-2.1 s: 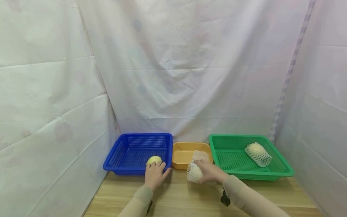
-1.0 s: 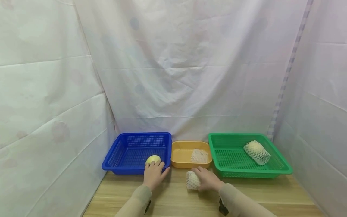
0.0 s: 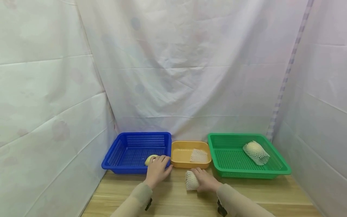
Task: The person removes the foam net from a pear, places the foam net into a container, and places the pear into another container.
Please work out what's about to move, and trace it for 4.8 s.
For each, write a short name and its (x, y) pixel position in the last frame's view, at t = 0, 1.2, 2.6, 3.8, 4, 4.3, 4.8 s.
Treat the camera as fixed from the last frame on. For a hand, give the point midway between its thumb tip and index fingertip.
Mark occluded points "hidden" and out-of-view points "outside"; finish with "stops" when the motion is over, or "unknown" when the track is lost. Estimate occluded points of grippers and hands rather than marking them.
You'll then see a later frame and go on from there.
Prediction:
left hand: (171, 164) (190, 179) (193, 179) stops

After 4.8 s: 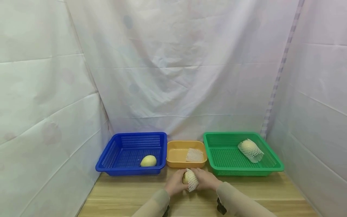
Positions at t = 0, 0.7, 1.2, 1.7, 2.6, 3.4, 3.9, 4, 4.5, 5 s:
yellow pear: (189, 178) (190, 180) (190, 180) (190, 180) (187, 178) (183, 178) (182, 178) (181, 178) (179, 179) (178, 179)
white foam net: (192, 180) (192, 181) (191, 181) (192, 181) (193, 179) (193, 177) (194, 176) (194, 176) (195, 175) (195, 173)
left hand: (188, 180) (189, 181) (189, 181) (189, 180) (187, 180) (183, 180) (180, 181) (180, 181) stops
right hand: (193, 181) (193, 181) (192, 182) (192, 182) (192, 181) (195, 176) (198, 179) (199, 179) (201, 179) (200, 177)

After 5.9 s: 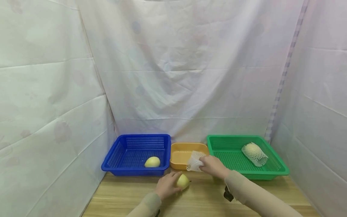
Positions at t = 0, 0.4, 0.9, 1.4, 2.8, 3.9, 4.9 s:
white foam net: (196, 163) (192, 155) (187, 150) (184, 153) stops
right hand: (202, 168) (197, 159) (191, 153) (189, 157) (189, 155) (191, 152) (191, 151)

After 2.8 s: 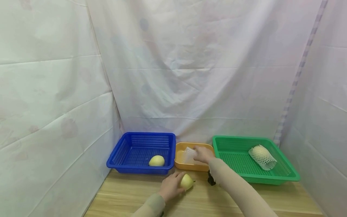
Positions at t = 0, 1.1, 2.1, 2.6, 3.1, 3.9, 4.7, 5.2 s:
right hand: (194, 155) (196, 153) (196, 151) (205, 152) (220, 161) (222, 173) (223, 175) (224, 176)

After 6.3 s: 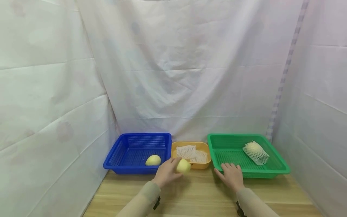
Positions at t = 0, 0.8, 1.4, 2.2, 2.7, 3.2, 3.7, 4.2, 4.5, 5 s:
yellow pear: (183, 166) (181, 158) (177, 153) (167, 150) (161, 149) (154, 148) (148, 149) (145, 150) (143, 152) (141, 156)
left hand: (182, 168) (181, 160) (176, 154) (167, 151) (160, 149) (154, 148) (149, 149) (144, 150) (143, 152) (140, 156)

